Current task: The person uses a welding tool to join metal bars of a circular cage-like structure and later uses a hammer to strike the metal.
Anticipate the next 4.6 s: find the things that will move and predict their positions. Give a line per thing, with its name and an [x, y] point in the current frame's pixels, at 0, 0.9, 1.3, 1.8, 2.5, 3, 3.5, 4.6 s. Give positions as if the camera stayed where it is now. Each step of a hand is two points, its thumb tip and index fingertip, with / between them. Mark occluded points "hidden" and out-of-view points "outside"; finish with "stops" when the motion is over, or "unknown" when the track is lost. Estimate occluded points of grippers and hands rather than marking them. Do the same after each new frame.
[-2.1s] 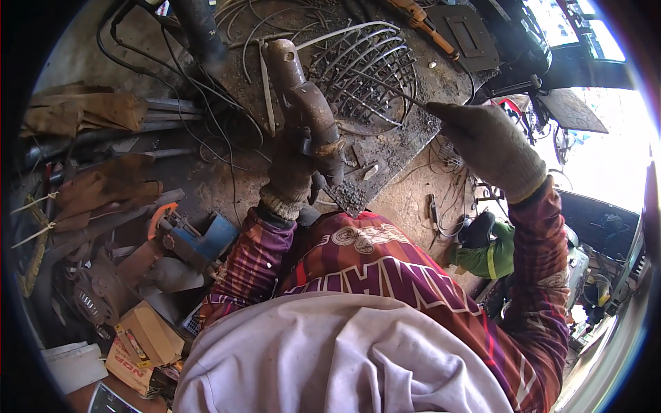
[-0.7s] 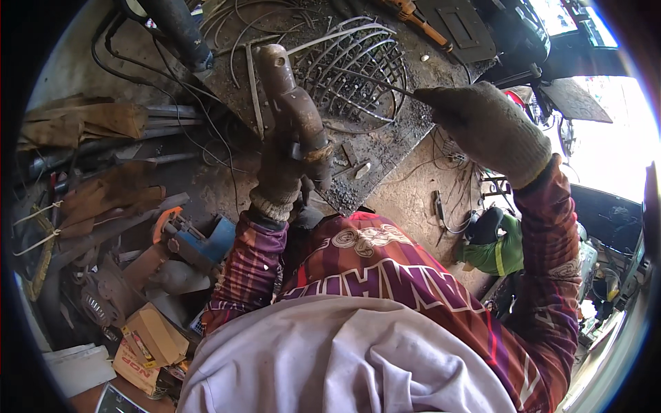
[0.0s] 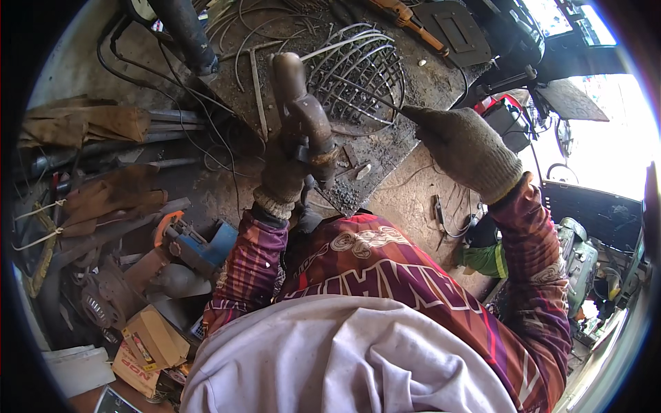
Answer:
welding electrode holder: [307, 116] [188, 214] [188, 192] [286, 134] [297, 127] [300, 123] [306, 122] [200, 212]
left hand: [331, 157]/[314, 121] [224, 207]/[228, 193] [211, 191]/[224, 175] [316, 172]/[303, 148] [312, 159]/[305, 155] [313, 153]/[308, 146] [319, 148]/[318, 138] [234, 214]/[217, 190]
right hand: [424, 130]/[406, 109] [424, 136]/[408, 114] [433, 147]/[416, 121] [426, 142]/[410, 116] [419, 143]/[404, 126] [420, 140]/[407, 121] [414, 151]/[398, 125] [416, 154]/[400, 127]

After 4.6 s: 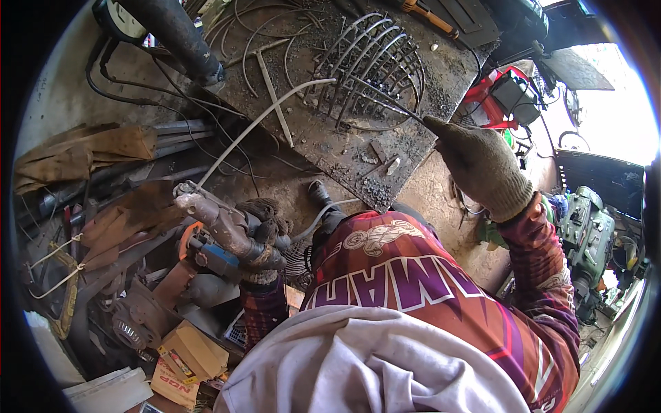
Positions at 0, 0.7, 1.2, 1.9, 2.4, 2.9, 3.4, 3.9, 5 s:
welding electrode holder: [227, 226] [233, 225] [238, 222] [250, 213] [250, 210] [251, 206] stops
left hand: [263, 223]/[241, 200] [266, 227]/[244, 208] [270, 229]/[249, 212] [282, 226]/[263, 210] [289, 220]/[272, 208] [291, 215]/[274, 205] [288, 220]/[273, 206] [284, 222]/[270, 207] [277, 213]/[265, 199]

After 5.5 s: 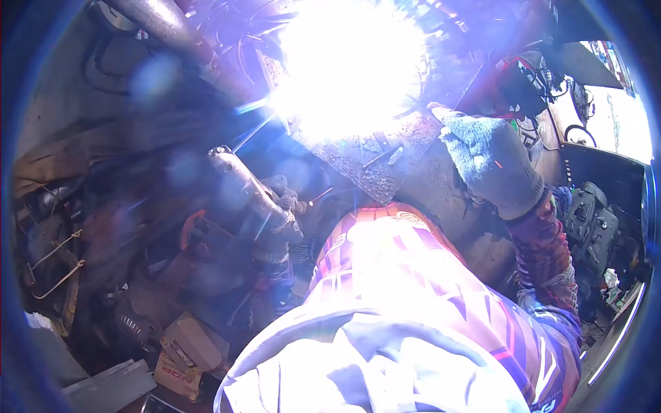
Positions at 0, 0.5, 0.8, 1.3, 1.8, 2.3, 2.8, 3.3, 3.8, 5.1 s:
welding electrode holder: [252, 191] [253, 191] [239, 200] [251, 195] [256, 192] [256, 193] [247, 198] [234, 206] stops
straight thin metal rod: [395, 88] [397, 92] [395, 90] [393, 86] [395, 86] [399, 89] [397, 88] [396, 87] [395, 87] [374, 122]
left hand: [286, 204]/[271, 184] [280, 206]/[266, 186] [278, 208]/[264, 188] [278, 206]/[265, 188] [279, 203]/[267, 184] [278, 203]/[267, 184] [269, 207]/[260, 187] [269, 216]/[261, 199] [268, 211]/[261, 196] [269, 210]/[258, 197]
right hand: [450, 138]/[438, 117] [448, 133]/[434, 108] [449, 136]/[432, 111] [447, 134]/[430, 110] [449, 138]/[435, 113] [453, 137]/[438, 111] [453, 137]/[435, 111] [451, 134]/[433, 110] [451, 134]/[435, 112] [444, 140]/[418, 120]

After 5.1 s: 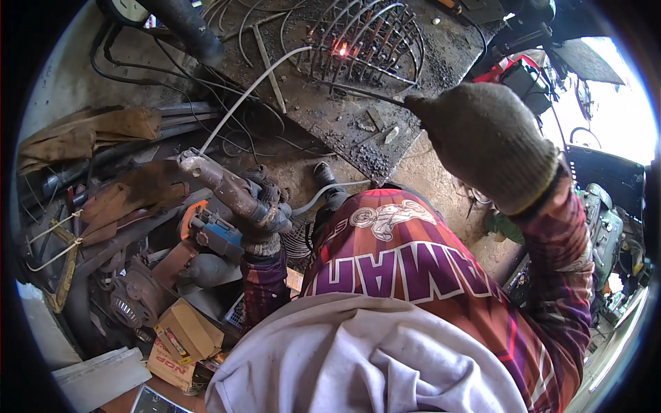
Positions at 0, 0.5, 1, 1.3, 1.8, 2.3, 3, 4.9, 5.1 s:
welding electrode holder: [232, 190] [237, 181] [228, 196] [230, 193] [231, 198] [241, 205] [247, 200] [225, 187] [219, 183]
straight thin metal rod: [367, 93] [400, 71] [381, 74] [384, 74] [385, 77] [385, 79] [379, 84] [451, 123] [453, 79]
left hand: [267, 194]/[256, 180] [278, 191]/[263, 168] [270, 200]/[245, 182] [268, 204]/[258, 183] [283, 205]/[265, 188] [288, 204]/[255, 184] [305, 197]/[250, 192] [276, 192]/[265, 182] [265, 192]/[255, 182]
right hand: [437, 110]/[411, 92] [477, 118]/[448, 86] [457, 108]/[430, 85] [465, 111]/[435, 82] [457, 112]/[434, 86] [457, 116]/[426, 88] [452, 124]/[430, 92] [453, 166]/[450, 145] [457, 115]/[455, 98]

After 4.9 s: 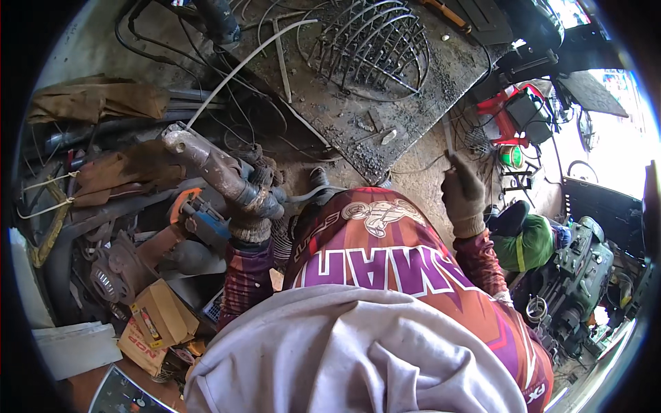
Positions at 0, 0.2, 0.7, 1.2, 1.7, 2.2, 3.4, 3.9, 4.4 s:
welding electrode holder: [220, 171] [215, 170] [212, 176] [245, 203] [441, 155] [511, 146] [574, 119] [583, 76] [550, 49]
straight thin metal rod: [447, 132] [453, 91] [426, 64] [423, 55] [422, 73] stops
left hand: [268, 184]/[260, 172] [258, 184]/[250, 173] [259, 186]/[251, 177] [278, 192]/[278, 175] [472, 182]/[459, 164] [505, 165]/[501, 146] [401, 131]/[394, 112] [397, 134]/[388, 116] [376, 135]/[359, 121]
right hand: [446, 174]/[445, 154] [454, 125]/[454, 110] [426, 95]/[432, 81] [426, 85]/[429, 73] [480, 190]/[469, 152] [510, 187]/[523, 154] [572, 128]/[566, 123] [595, 90]/[578, 72] [566, 57]/[546, 44]

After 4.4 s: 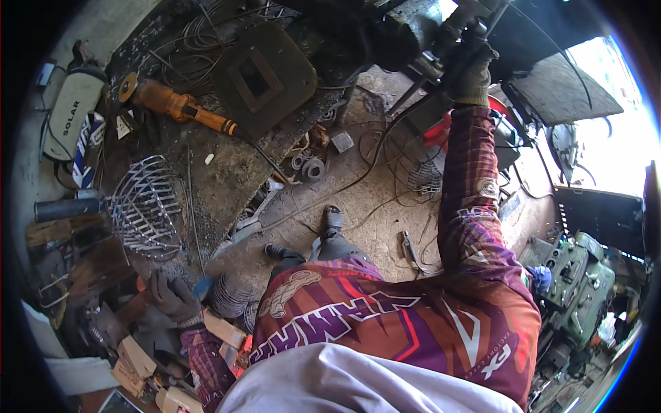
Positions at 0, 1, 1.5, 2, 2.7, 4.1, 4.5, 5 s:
welding electrode holder: [470, 46] [442, 45] stops
dark welding face shield: [260, 78] [260, 78] [260, 78] [260, 78] [260, 78] [280, 66] [309, 17] [296, 48]
T-shaped metal chipping hammer: [116, 235] [116, 235] [116, 235] [116, 235] [116, 235] [115, 220] stops
left hand: [176, 279]/[161, 273] [190, 301]/[173, 301] [192, 299]/[176, 299] [194, 308]/[181, 310] [131, 237]/[124, 233] [130, 230]/[126, 226] [126, 233]/[122, 229] [128, 232]/[127, 230]
right hand: [494, 51]/[459, 41] [465, 58]/[426, 50] [460, 56]/[430, 46] [449, 97]/[439, 97] [360, 194]/[366, 183] [312, 74]/[333, 72] [339, 17]/[352, 11] [328, 64]/[346, 63]

